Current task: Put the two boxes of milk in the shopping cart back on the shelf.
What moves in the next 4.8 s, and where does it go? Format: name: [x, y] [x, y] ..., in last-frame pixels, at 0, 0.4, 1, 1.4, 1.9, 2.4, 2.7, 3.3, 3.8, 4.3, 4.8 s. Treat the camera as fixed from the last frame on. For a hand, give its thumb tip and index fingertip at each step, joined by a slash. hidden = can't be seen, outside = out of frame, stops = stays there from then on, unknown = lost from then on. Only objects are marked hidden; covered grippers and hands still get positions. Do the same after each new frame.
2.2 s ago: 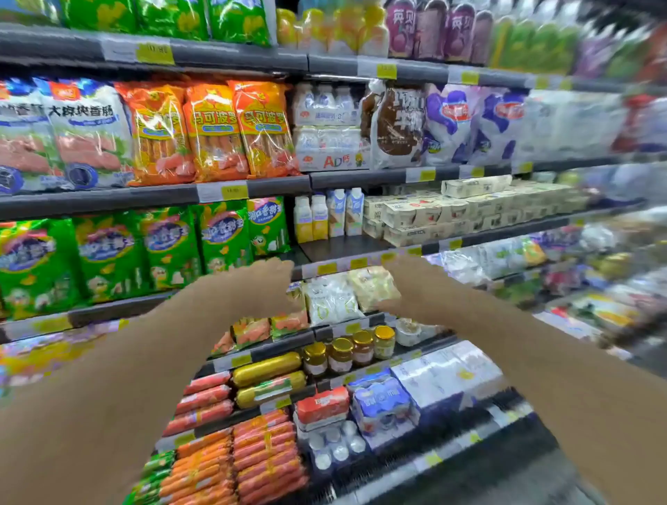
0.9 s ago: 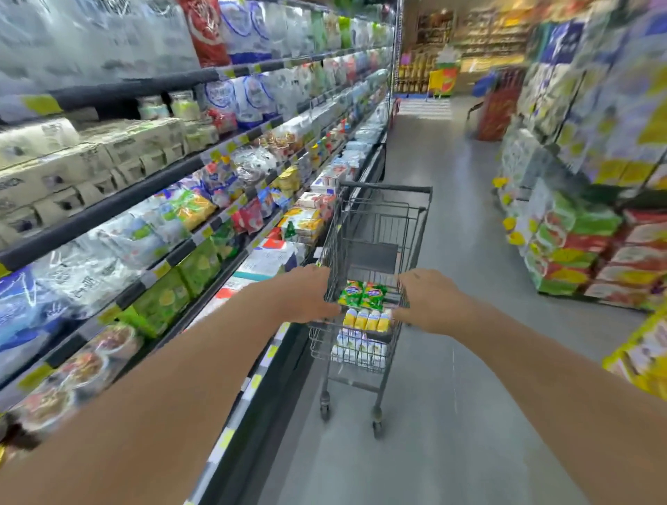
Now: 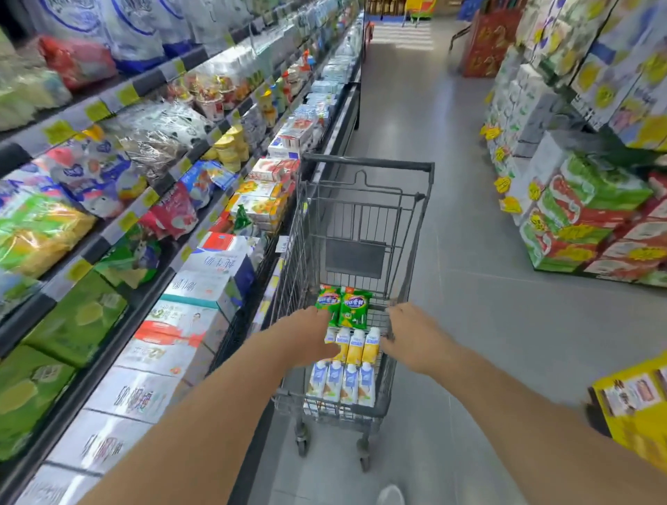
blue and white milk carton: [317, 380] [317, 380] [317, 380] [317, 380] [314, 388] [302, 332] [253, 271] outside hidden hidden hidden
blue and white milk carton: [367, 384] [367, 384] [367, 384] [367, 384] [362, 391] [351, 335] [315, 254] outside hidden hidden hidden
left hand: [340, 344]/[325, 311] [341, 356]/[327, 340] [327, 374]/[317, 365] [328, 385]/[311, 377] [325, 385]/[306, 380] [317, 326]/[298, 327] [267, 264]/[243, 261] outside unknown
right hand: [378, 338]/[388, 319] [366, 357]/[369, 347] [355, 375]/[363, 370] [353, 380]/[367, 383] [351, 384]/[371, 382] [339, 335]/[351, 334] [299, 260]/[313, 248] outside unknown

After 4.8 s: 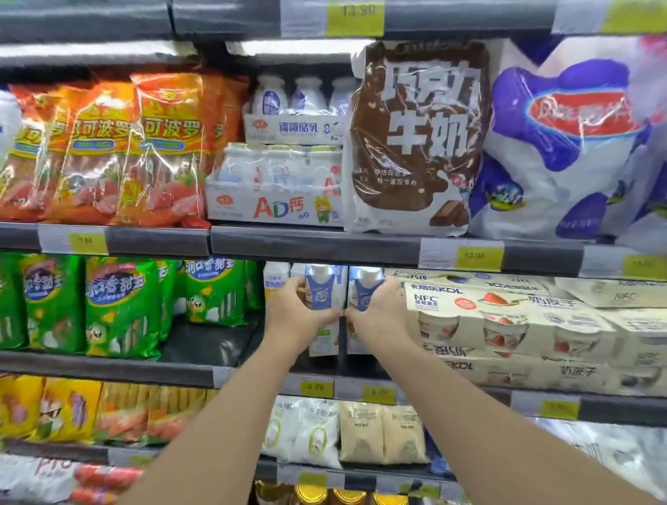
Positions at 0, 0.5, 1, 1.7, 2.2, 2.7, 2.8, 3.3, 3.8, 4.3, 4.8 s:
blue and white milk carton: [322, 309] [320, 303] [330, 303] [330, 293] stops
blue and white milk carton: [365, 308] [366, 304] [365, 304] [366, 292] stops
left hand: [339, 311]/[318, 289] [335, 306]/[317, 282] [343, 309]/[329, 287] [321, 322]/[307, 310] [573, 495]/[565, 463] unknown
right hand: [346, 308]/[373, 289] [350, 303]/[376, 287] [350, 314]/[374, 295] [341, 324]/[376, 294] outside unknown

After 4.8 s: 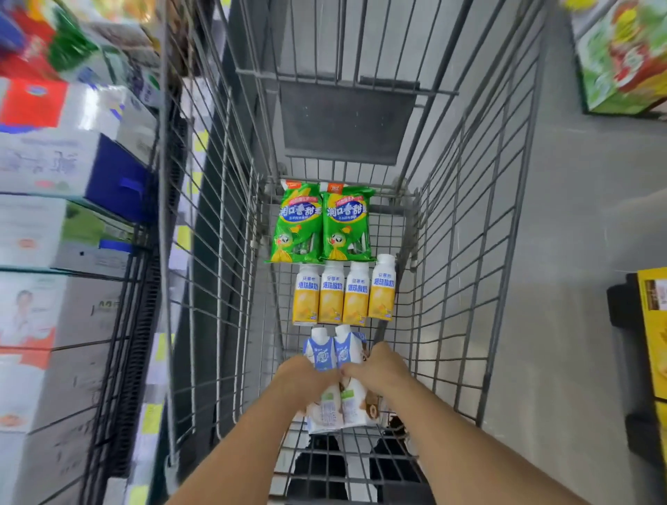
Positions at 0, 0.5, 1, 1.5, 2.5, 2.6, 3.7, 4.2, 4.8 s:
blue and white milk carton: [323, 379] [219, 360] hidden hidden hidden hidden hidden hidden hidden
blue and white milk carton: [352, 376] [345, 309] hidden hidden hidden hidden hidden hidden hidden
left hand: [343, 371]/[330, 383] [263, 358]/[223, 351] unknown
right hand: [341, 367]/[362, 366] [331, 355]/[347, 278] unknown

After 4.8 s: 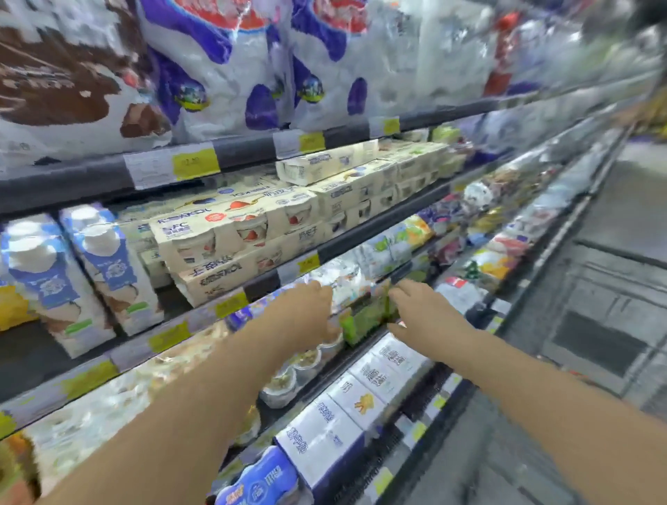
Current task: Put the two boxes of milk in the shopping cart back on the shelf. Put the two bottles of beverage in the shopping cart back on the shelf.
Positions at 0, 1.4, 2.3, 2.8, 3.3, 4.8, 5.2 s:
yellow and white drink bottle: hidden [589, 373] [551, 411] [574, 388] [601, 266] outside outside
yellow and white drink bottle: hidden [643, 387] [604, 443] [619, 405] [647, 278] [30, 430] outside
left hand: [341, 323]/[326, 298] [598, 380]/[579, 368] [553, 414]/[541, 406] [581, 395]/[571, 391] [618, 271]/[597, 269] outside outside
right hand: [388, 322]/[391, 298] [650, 392]/[649, 390] [591, 433]/[609, 453] [598, 395]/[608, 415] [634, 283]/[641, 286] [5, 481]/[30, 421] outside

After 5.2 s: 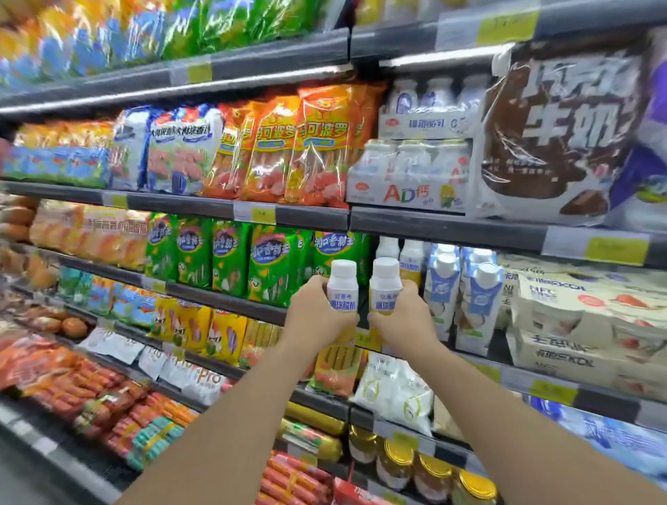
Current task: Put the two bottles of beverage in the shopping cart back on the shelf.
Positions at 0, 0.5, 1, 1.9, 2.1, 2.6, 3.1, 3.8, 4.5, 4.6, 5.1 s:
yellow and white drink bottle: [343, 302] [359, 277] [369, 272] [377, 273] [379, 274] [378, 273] [368, 272] hidden hidden hidden hidden
yellow and white drink bottle: [385, 300] [391, 281] [397, 277] [397, 276] [400, 276] [399, 276] [392, 277] hidden hidden hidden hidden
left hand: [362, 318]/[340, 296] [371, 291]/[359, 274] [381, 289]/[369, 266] [382, 291]/[369, 275] [385, 291]/[371, 275] [380, 291]/[371, 276] [367, 317]/[367, 308] outside unknown
right hand: [370, 313]/[389, 293] [380, 296]/[395, 281] [385, 290]/[398, 286] [375, 294]/[398, 285] [379, 295]/[403, 284] [378, 301]/[402, 291] [386, 322]/[388, 347] unknown

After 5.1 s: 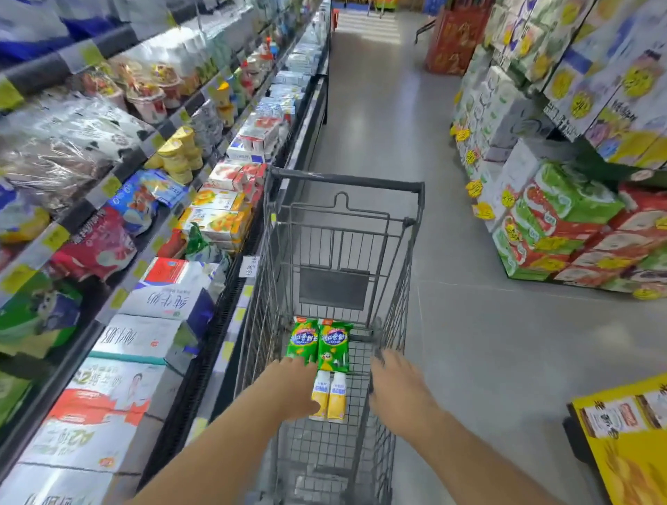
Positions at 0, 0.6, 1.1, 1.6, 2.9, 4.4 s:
yellow and white drink bottle: [320, 396] [320, 396] [322, 395] [323, 396] outside hidden
yellow and white drink bottle: [337, 397] [337, 397] [337, 396] [338, 395] outside hidden
left hand: [317, 402]/[308, 371] [324, 389]/[308, 385] [328, 393]/[315, 387] [330, 394]/[316, 392] outside unknown
right hand: [378, 392]/[374, 363] [344, 382]/[344, 378] [327, 397]/[343, 390] [329, 401]/[342, 391] outside unknown

